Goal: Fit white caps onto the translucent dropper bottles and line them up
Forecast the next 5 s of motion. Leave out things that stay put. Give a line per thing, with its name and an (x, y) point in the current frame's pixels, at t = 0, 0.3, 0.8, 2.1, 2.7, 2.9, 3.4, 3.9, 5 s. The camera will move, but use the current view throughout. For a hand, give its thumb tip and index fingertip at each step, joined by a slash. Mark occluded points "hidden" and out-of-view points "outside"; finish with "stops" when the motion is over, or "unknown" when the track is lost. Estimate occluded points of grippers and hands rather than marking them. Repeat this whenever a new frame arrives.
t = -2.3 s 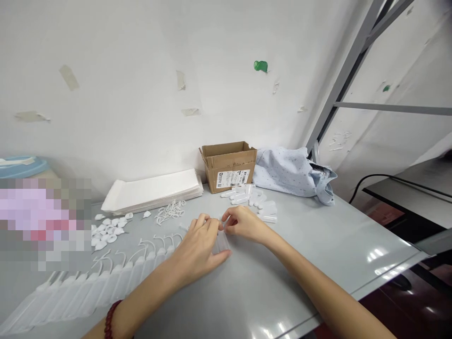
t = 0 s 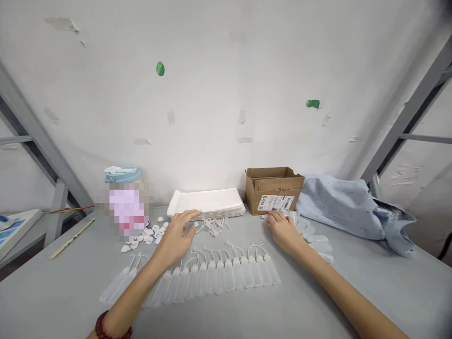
translucent dropper bottle: hidden hidden (276, 223) (248, 247) (246, 253) (248, 252) (248, 253) (246, 256) (253, 250)
white cap with thin tether: (196, 224) (196, 224) (197, 224) (232, 244) (235, 248) (236, 248) (238, 249) (240, 254) (251, 238)
left hand: (193, 224)/(203, 213) (198, 227)/(206, 207) (202, 228)/(208, 209) (232, 245)/(230, 238) (239, 249)/(239, 249) (241, 250)/(240, 250) (245, 252)/(246, 249) (247, 258)/(247, 255) (248, 259)/(253, 238)
right hand: (275, 223)/(268, 224) (276, 223)/(267, 222) (271, 224)/(263, 221) (253, 253)/(245, 240) (252, 258)/(234, 249) (251, 260)/(235, 249) (249, 260)/(237, 246) (249, 261)/(240, 252) (260, 249)/(254, 240)

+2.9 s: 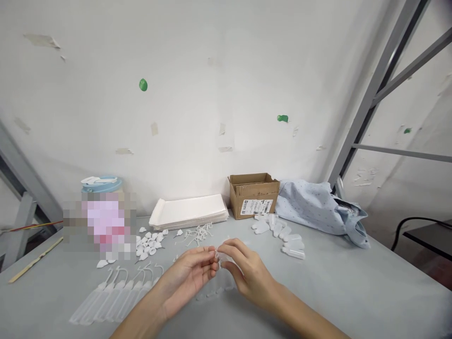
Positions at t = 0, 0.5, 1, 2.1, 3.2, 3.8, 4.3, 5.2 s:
translucent dropper bottle: (226, 255) (226, 256) (225, 259) (230, 252) (258, 263) (259, 273) stops
white cap with thin tether: (216, 252) (217, 254) (219, 257) (229, 241) (254, 251) (256, 258) stops
left hand: (219, 253)/(218, 253) (220, 254)/(223, 251) (223, 260)/(223, 257) (224, 261)/(228, 240) (262, 274)/(263, 261) (263, 283)/(262, 268) (251, 272)/(247, 255) (203, 229)/(200, 222)
right hand: (228, 262)/(212, 252) (226, 262)/(214, 249) (226, 263)/(217, 255) (233, 249)/(230, 242) (257, 253)/(260, 255) (260, 264)/(264, 263) (258, 261)/(263, 264) (272, 231)/(278, 237)

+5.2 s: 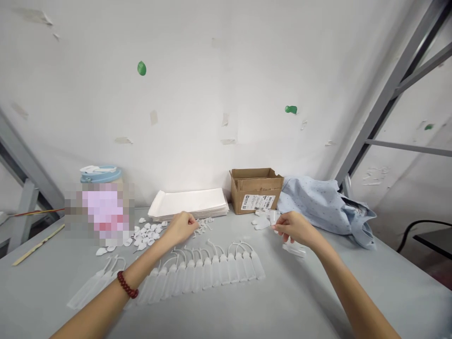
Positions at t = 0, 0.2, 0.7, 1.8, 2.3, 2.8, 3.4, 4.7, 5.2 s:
translucent dropper bottle: (274, 219) (275, 220) (264, 224) (262, 224) (262, 222) (262, 223) (238, 231) (228, 246) (232, 241)
white cap with thin tether: (197, 224) (195, 219) (189, 215) (186, 217) (188, 215) (187, 216) (207, 234) (218, 244) (228, 234)
left hand: (202, 222)/(200, 215) (198, 217)/(195, 222) (191, 216)/(191, 220) (188, 216)/(187, 223) (189, 215)/(189, 221) (189, 214)/(186, 224) (205, 235)/(207, 241) (214, 244)/(215, 253) (222, 247)/(229, 234)
right hand: (273, 227)/(279, 233) (274, 227)/(276, 232) (271, 228)/(261, 224) (268, 227)/(259, 222) (267, 226)/(259, 222) (267, 226)/(259, 222) (245, 234)/(236, 222) (235, 254)/(220, 236) (233, 248)/(227, 234)

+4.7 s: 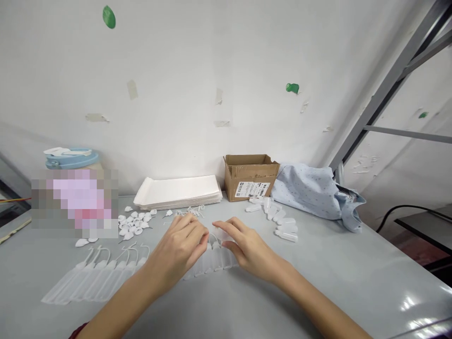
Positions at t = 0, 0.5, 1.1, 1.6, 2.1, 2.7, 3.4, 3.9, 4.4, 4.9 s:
translucent dropper bottle: (220, 234) (225, 229) (236, 218) (252, 227) (262, 246) (258, 250) stops
white cap with thin tether: (210, 233) (220, 222) (236, 208) (251, 215) (257, 234) (256, 237) stops
left hand: (205, 233)/(206, 242) (214, 236)/(222, 223) (241, 229)/(241, 212) (257, 231)/(257, 219) (264, 252)/(261, 241) (261, 257)/(260, 245) (261, 259)/(259, 246) (232, 227)/(224, 222) (166, 218)/(167, 223) (171, 224)/(176, 229)
right hand: (228, 242)/(212, 225) (225, 236)/(219, 222) (239, 222)/(236, 214) (253, 219)/(257, 221) (262, 237)/(269, 244) (264, 243)/(269, 247) (265, 240)/(267, 247) (285, 230)/(282, 226) (288, 240)/(284, 228) (294, 244)/(285, 229)

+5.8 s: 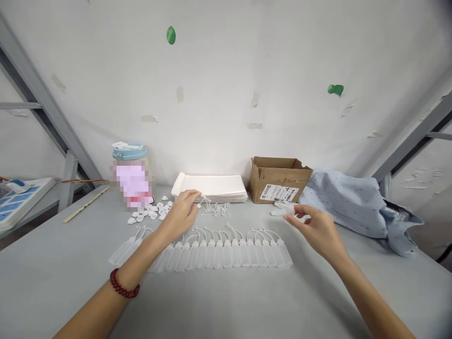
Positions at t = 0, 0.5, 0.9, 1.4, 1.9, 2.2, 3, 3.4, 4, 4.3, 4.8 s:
translucent dropper bottle: (297, 221) (284, 224) (283, 225) (245, 242) (250, 249) (248, 249) (249, 251) (251, 259) (243, 266) (191, 313) (154, 325)
white cap with thin tether: (198, 201) (198, 206) (201, 203) (234, 236) (240, 246) (242, 244) (249, 235) (249, 243) (244, 247) (197, 285) (163, 297)
left hand: (195, 203)/(204, 195) (196, 209)/(203, 208) (200, 206)/(208, 201) (238, 233)/(239, 233) (242, 239)/(241, 240) (244, 235)/(242, 244) (238, 249)/(255, 238) (238, 253)/(263, 244) (240, 275)/(253, 248) (188, 331)/(197, 290) outside/(164, 300)
right hand: (287, 214)/(291, 216) (273, 219)/(272, 216) (272, 220)/(271, 217) (245, 249)/(236, 231) (245, 251)/(241, 233) (246, 250)/(239, 240) (248, 248)/(241, 237) (245, 249)/(237, 241) (247, 257)/(231, 252) (233, 285)/(220, 272) (226, 282)/(219, 273)

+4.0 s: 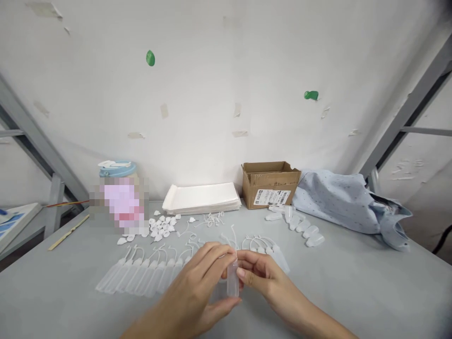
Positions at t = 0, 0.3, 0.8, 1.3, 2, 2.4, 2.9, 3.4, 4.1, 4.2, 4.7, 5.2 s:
translucent dropper bottle: (233, 281) outside outside (157, 338) (157, 337) (163, 334) (163, 334) outside (163, 335) (162, 335) (163, 331) (161, 332)
white cap with thin tether: (234, 260) (189, 307) (153, 324) (167, 308) (166, 308) (166, 308) (167, 307) (172, 309) (171, 307) (171, 308) (172, 304) (168, 306)
left hand: (232, 291)/(243, 260) outside/(187, 313) outside/(153, 328) outside/(165, 318) outside/(165, 316) outside/(164, 313) outside/(169, 313) outside/(172, 318) outside/(169, 310) outside/(168, 310) outside/(167, 319) (159, 313)/(167, 296)
right hand: (236, 271)/(221, 267) (224, 304)/(212, 290) (220, 299)/(214, 290) (224, 293)/(215, 295) (226, 296)/(218, 304) (226, 296)/(219, 304) (227, 296)/(217, 301) (228, 296)/(218, 301) (227, 294)/(220, 301) stops

